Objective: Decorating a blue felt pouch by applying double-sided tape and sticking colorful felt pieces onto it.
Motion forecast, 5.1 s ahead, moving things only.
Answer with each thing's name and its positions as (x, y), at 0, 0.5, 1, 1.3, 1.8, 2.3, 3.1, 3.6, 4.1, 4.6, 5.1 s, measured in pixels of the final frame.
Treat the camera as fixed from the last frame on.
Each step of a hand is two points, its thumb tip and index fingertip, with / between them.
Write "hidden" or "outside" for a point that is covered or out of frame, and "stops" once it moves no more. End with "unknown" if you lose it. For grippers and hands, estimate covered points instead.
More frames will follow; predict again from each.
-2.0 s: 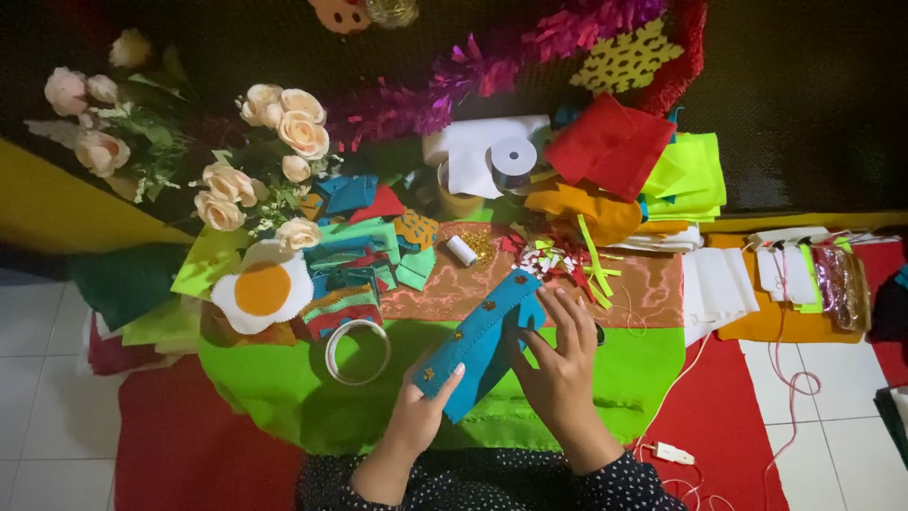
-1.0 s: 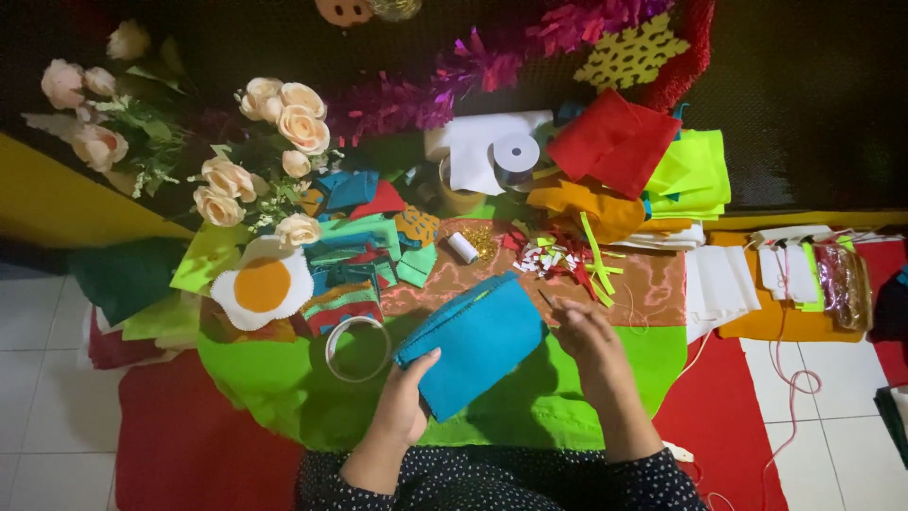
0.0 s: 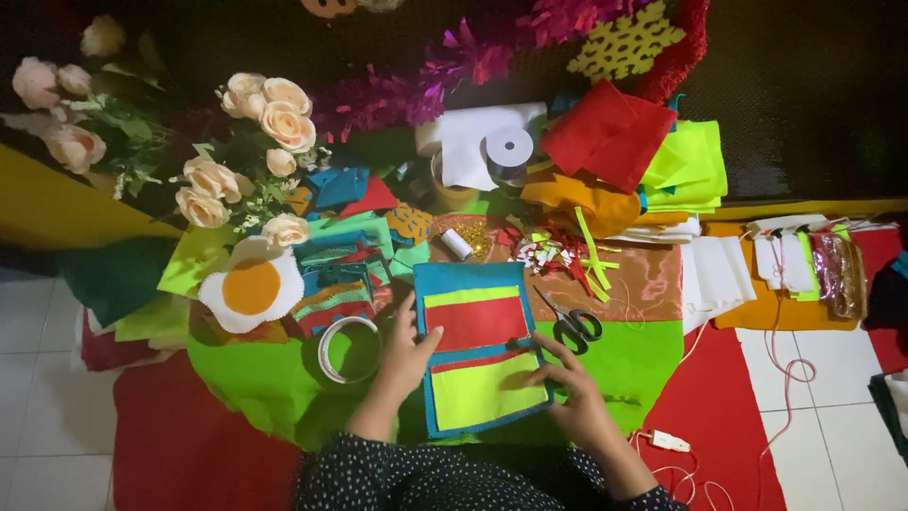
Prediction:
white thread spool: (455, 243) (455, 243) (455, 243) (455, 243) (455, 243) (455, 243) (463, 232) (445, 227) stops
left hand: (439, 333)/(412, 292) (484, 397)/(469, 343) (454, 374)/(458, 328) (464, 370)/(463, 332) (423, 421)/(455, 378) (465, 412)/(456, 374) (465, 364)/(457, 355) stops
right hand: (552, 407)/(530, 393) (506, 444)/(500, 372) (473, 327)/(463, 308) (507, 317)/(515, 293) (538, 377)/(538, 357) (529, 287)/(529, 285) (466, 249)/(472, 235) (492, 242)/(486, 227) (492, 248)/(485, 246) (481, 248)/(463, 235) (488, 257)/(466, 234)

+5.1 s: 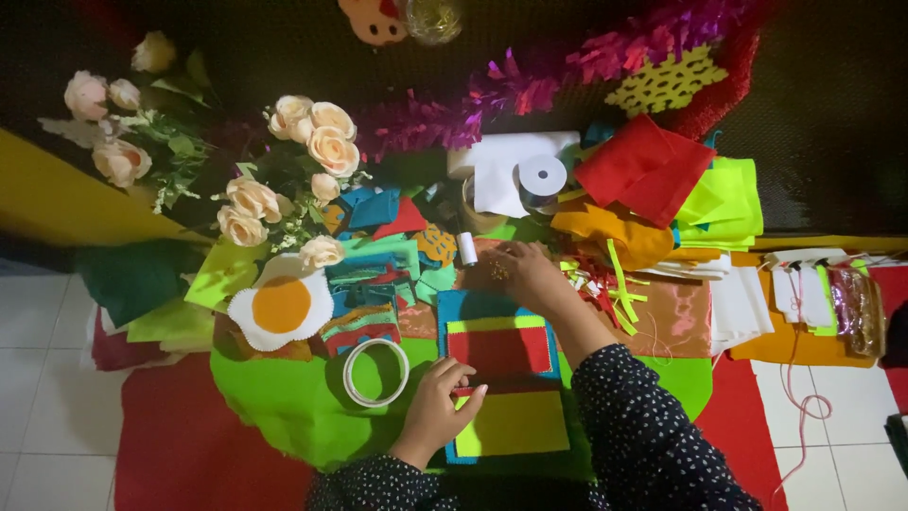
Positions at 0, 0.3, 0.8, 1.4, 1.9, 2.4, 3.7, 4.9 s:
right hand: (507, 279)/(486, 254) (505, 273)/(492, 266) (515, 269)/(511, 258) (517, 268)/(517, 257) (519, 270)/(517, 260) (516, 272)/(518, 265) (503, 361)/(501, 350) (519, 350)/(510, 338)

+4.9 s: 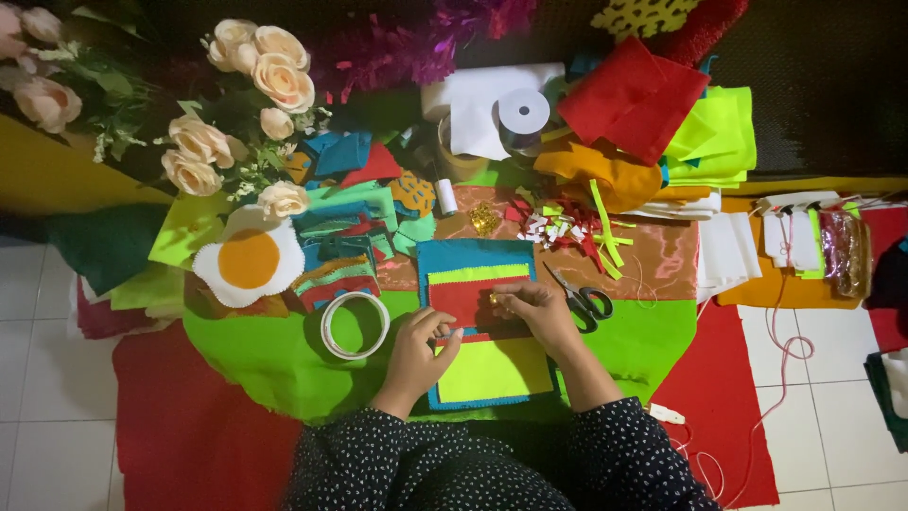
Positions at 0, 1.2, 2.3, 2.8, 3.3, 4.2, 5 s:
left hand: (459, 334)/(457, 327) (458, 330)/(454, 323) (459, 329)/(454, 322) (460, 327)/(453, 322) (458, 327)/(452, 322) (419, 325)/(425, 314) (383, 353)/(349, 284)
right hand: (505, 301)/(496, 289) (493, 303)/(495, 300) (485, 303)/(486, 299) (484, 311)/(486, 299) (485, 312)/(481, 298) (570, 316)/(574, 308) (592, 331)/(602, 315)

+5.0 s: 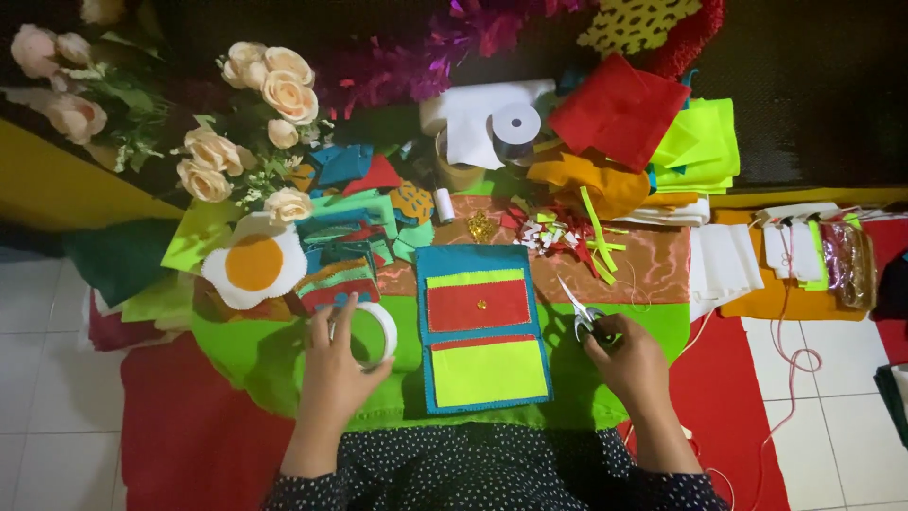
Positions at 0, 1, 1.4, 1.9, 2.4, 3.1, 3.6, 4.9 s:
white double-sided tape roll: (363, 336) (430, 423) (440, 441) (442, 449) (446, 456) (443, 461) (440, 468) (400, 383)
black-handled scissors: (586, 317) (534, 392) (528, 421) (530, 424) (523, 428) (519, 429) (517, 436) (523, 383)
small white tape strip: hidden hidden hidden hidden hidden hidden (468, 396) (395, 306)
left hand: (385, 362)/(354, 293) (435, 474)/(440, 375) (433, 505)/(452, 393) outside/(456, 401) outside/(463, 406) outside/(465, 410) outside/(460, 398) (409, 436)/(388, 297)
right hand: (590, 343)/(600, 327) (542, 435)/(534, 399) (549, 464)/(551, 435) (556, 470)/(557, 434) (553, 476)/(555, 441) (548, 477)/(552, 447) (545, 470)/(551, 444) (538, 415)/(534, 403)

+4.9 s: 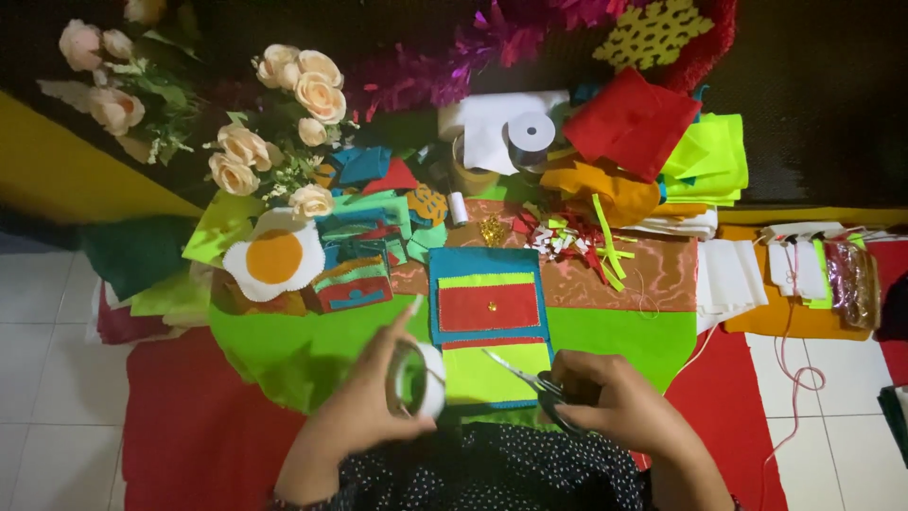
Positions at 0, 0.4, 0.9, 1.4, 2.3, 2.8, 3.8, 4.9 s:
white double-sided tape roll: (417, 380) (373, 343) (370, 333) stops
black-handled scissors: (541, 385) (525, 379) (494, 400) (491, 410) (489, 411) (480, 401) (585, 310) (581, 308)
small white tape strip: (414, 305) (395, 296) (466, 349) (466, 360) (457, 363) (415, 327) (422, 322) (439, 324)
tiny white tape piece: hidden hidden hidden hidden hidden (447, 365) (456, 341) (458, 325)
left hand: (424, 434)/(407, 296) (406, 374)/(396, 292) (432, 386)/(465, 336) (447, 382)/(466, 364) (449, 386)/(452, 368) (435, 368)/(416, 326) (414, 354)/(423, 323) (461, 385)/(448, 333)
right hand: (553, 417)/(550, 405) (533, 408)/(529, 387) (480, 440)/(486, 412) (476, 445)/(496, 432) (474, 442)/(496, 433) (492, 432)/(497, 390) (583, 340)/(598, 310) (510, 318)/(509, 286)

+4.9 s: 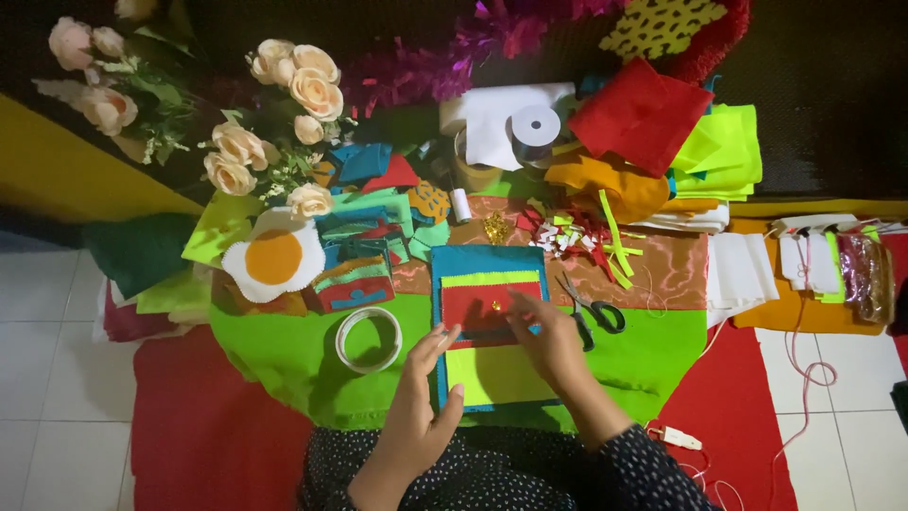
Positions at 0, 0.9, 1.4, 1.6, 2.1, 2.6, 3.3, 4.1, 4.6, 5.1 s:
small gold sequin: (497, 305) (474, 358) (467, 368) (468, 368) (472, 380) (474, 377) (475, 372) stops
small white tape strip: (438, 329) (436, 338) (413, 332) (416, 326) (434, 311) stops
tiny white tape piece: (457, 329) (463, 351) (464, 370) hidden hidden hidden hidden hidden hidden hidden
left hand: (461, 390)/(447, 338) (467, 381)/(432, 335) (464, 384)/(417, 328) (461, 384)/(420, 324) (466, 391)/(435, 310) stops
right hand: (511, 322)/(510, 289) (486, 358)/(490, 308) (482, 378)/(491, 325) (483, 377)/(492, 325) (484, 383)/(482, 387) (487, 384)/(487, 386) (486, 380)/(490, 380) (490, 381)/(487, 369) stops

